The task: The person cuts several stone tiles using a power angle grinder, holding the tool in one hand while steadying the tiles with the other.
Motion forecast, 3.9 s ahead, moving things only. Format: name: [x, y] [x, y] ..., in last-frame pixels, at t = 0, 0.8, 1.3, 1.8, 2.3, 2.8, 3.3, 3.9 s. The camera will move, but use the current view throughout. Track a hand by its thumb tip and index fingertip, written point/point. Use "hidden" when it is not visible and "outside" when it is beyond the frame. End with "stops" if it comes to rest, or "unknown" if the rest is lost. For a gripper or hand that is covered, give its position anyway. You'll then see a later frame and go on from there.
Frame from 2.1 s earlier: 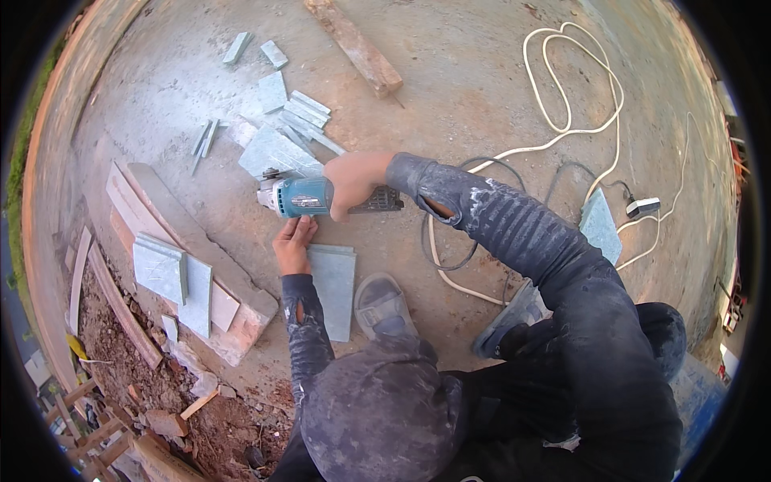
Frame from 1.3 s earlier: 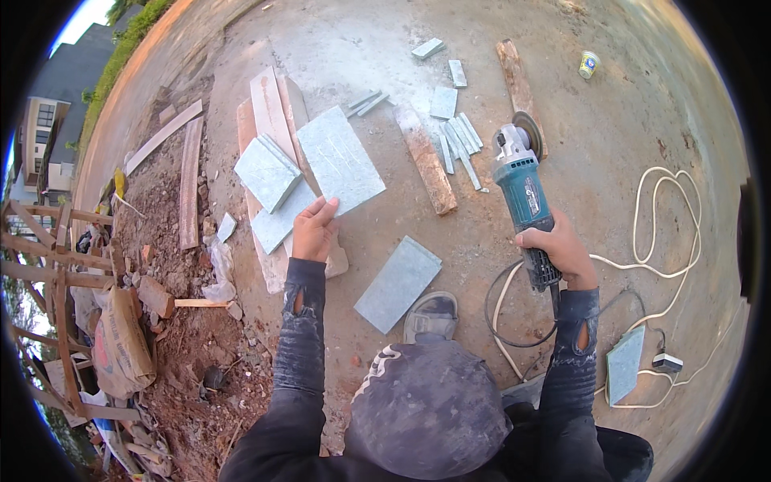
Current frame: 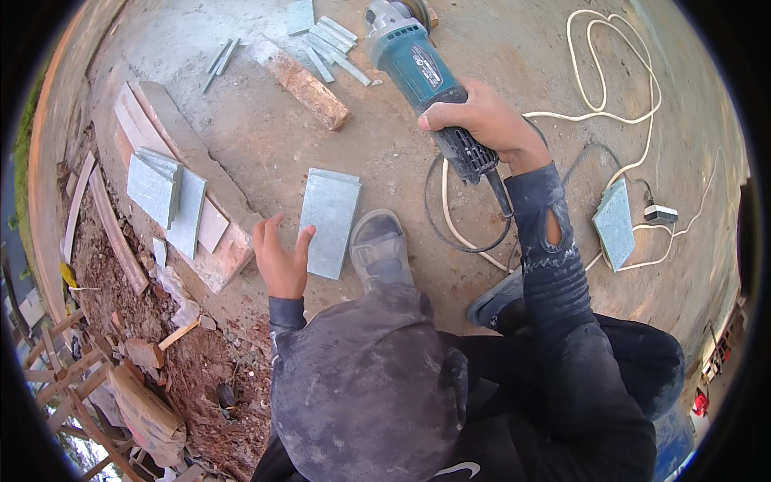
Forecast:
teal angle grinder: [428, 82] [438, 86] [458, 82] [459, 84] [458, 87] [455, 83] [446, 82] [360, 121]
gray-green stone tile: [326, 225] [312, 216] [252, 162] [259, 152] [309, 119] [313, 102] [305, 91] [292, 90]
left hand: [300, 228]/[273, 219] [332, 218]/[285, 201] [210, 170]/[253, 122] [240, 152]/[279, 113] [275, 117]/[282, 113] [283, 100]/[287, 100] [276, 91]/[280, 93] [307, 137]/[314, 138]
right hand: [426, 122]/[430, 115] [435, 127]/[434, 115] [450, 117]/[452, 111] [455, 121]/[456, 114] [454, 120]/[456, 113] [455, 119]/[456, 110] [448, 118]/[449, 111] [367, 160]/[374, 143]

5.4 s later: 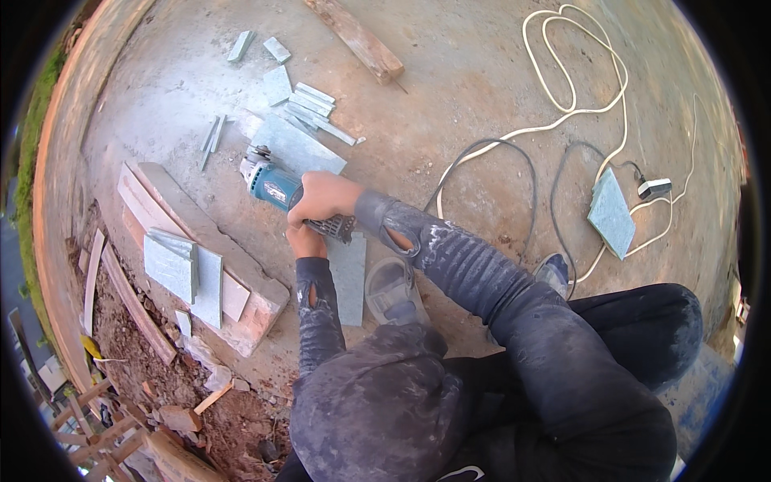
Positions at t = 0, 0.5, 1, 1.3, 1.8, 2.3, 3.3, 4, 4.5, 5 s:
teal angle grinder: [289, 194] [315, 215] [298, 184] [322, 205] [295, 176] [344, 186] [313, 193] [392, 126] [383, 133] [383, 145]
gray-green stone tile: [295, 152] [294, 156] [300, 150] [294, 155] [297, 150] [294, 155] [294, 156] [169, 263] [170, 264] [166, 275]
left hand: [307, 208]/[306, 200] [312, 212]/[315, 206] [313, 209]/[313, 199] [313, 209]/[315, 199] [312, 208]/[314, 201] [314, 203]/[313, 197] [314, 199]/[312, 191] [183, 289]/[186, 285] [182, 292]/[187, 292] [345, 289]/[310, 275]
right hand: [300, 224]/[314, 201] [327, 250]/[341, 223] [309, 217]/[325, 193] [337, 240]/[349, 216] [303, 210]/[323, 189] [368, 213]/[371, 188] [339, 221]/[338, 197] [408, 165]/[408, 150] [398, 177]/[397, 159] [392, 185]/[395, 172]

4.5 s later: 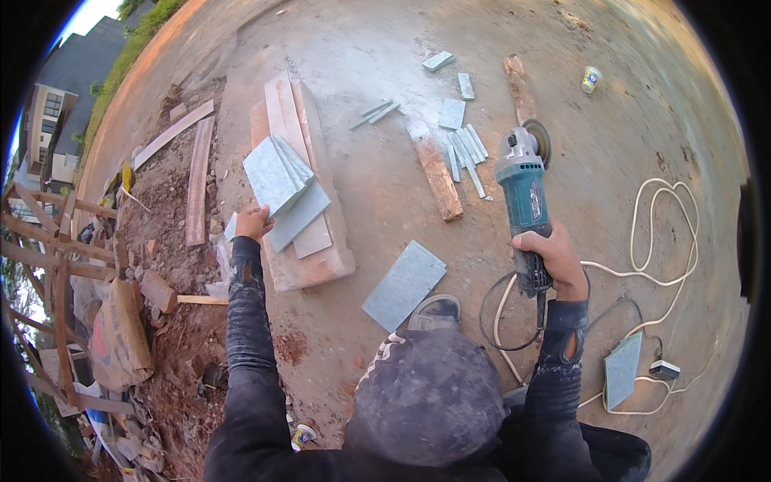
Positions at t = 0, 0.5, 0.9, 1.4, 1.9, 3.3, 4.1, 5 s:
teal angle grinder: [526, 205] [519, 212] [518, 217] [522, 225] [528, 226] [534, 227] [538, 221] [551, 226]
speckled gray-green stone tile: [402, 287] [402, 287] [402, 287] [405, 283] [377, 256] [421, 211] [396, 247] [396, 191]
left hand: [263, 204]/[265, 207] [403, 298]/[385, 269] [408, 303]/[384, 268] [424, 292]/[391, 258] [358, 230]/[386, 222] [399, 197]/[406, 191] [389, 217]/[420, 221] [341, 186]/[350, 175]
right hand: [520, 238]/[521, 228] [511, 242]/[512, 235] [510, 247]/[510, 239] [509, 253]/[509, 246] [516, 255]/[518, 246] [526, 250]/[528, 245] [530, 250]/[533, 244] [542, 248]/[544, 243]

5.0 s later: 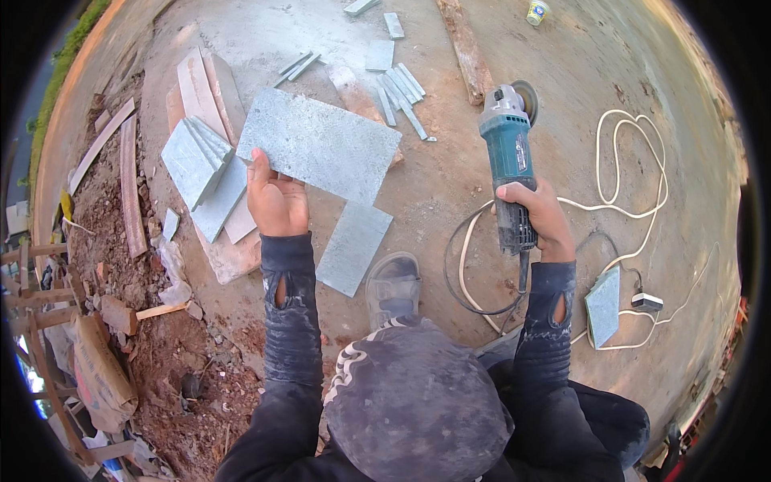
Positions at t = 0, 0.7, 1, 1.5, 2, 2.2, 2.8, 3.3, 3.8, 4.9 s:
speckled gray-green stone tile: [319, 145] [330, 132] [334, 133] [350, 148] [357, 153] [375, 170] [415, 184] [414, 181] [412, 181] [370, 214]
left hand: [255, 151]/[266, 138] [283, 147]/[279, 151] [279, 151]/[276, 149] [284, 157]/[301, 131] [288, 171]/[302, 138] [308, 178]/[318, 147] [348, 186]/[369, 159] [325, 183]/[370, 153] [282, 194]/[365, 153] [356, 177]/[377, 170]

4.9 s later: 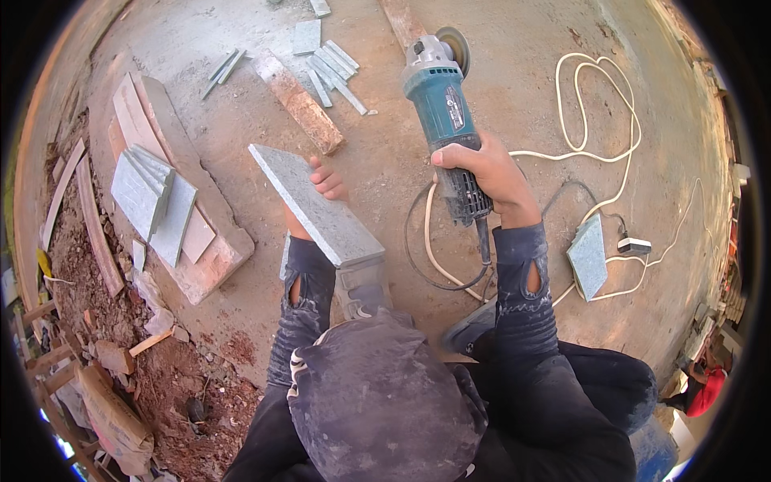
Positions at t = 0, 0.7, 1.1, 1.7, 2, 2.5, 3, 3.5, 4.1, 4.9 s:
teal angle grinder: [448, 120] [462, 121] [461, 120] [462, 117] [463, 114] [467, 116] [468, 119] [460, 116] [453, 113] [449, 116]
speckled gray-green stone tile: [316, 206] [281, 194] [280, 195] [279, 197] [278, 197] [282, 195] [295, 171] [315, 126] [315, 123] [311, 115]
left hand: [295, 170]/[313, 158] [268, 138]/[305, 99] [262, 145]/[309, 98] unknown
right hand: [440, 155]/[441, 151] [454, 147]/[455, 144] [455, 146]/[457, 144] [457, 148]/[458, 145] [458, 145]/[458, 142] [462, 146]/[462, 143] [460, 148]/[462, 144] [453, 152]/[455, 145] [448, 149]/[451, 143] [443, 152]/[447, 147]

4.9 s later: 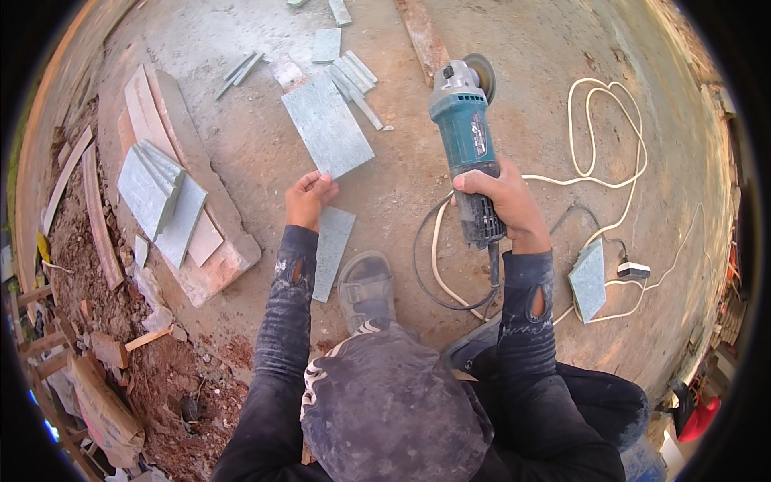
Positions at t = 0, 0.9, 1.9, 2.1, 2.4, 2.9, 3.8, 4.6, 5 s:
teal angle grinder: [467, 142] [370, 168] [314, 180] [304, 167] [304, 153] [324, 185] [330, 171] [328, 150] [377, 174]
left hand: [327, 175]/[326, 174] [322, 170]/[324, 169] [307, 176]/[319, 170] [305, 178]/[317, 171] [313, 176]/[317, 167] [317, 182]/[320, 176] [319, 179]/[323, 169] [314, 179]/[318, 172] [324, 174]/[319, 160]
right hand: [460, 178]/[463, 172] [368, 208]/[382, 188] [312, 219]/[337, 194] [302, 204]/[328, 184] [305, 190]/[329, 169] [325, 228]/[349, 204] [334, 212]/[354, 190] [332, 189]/[351, 167] [397, 211]/[405, 183]

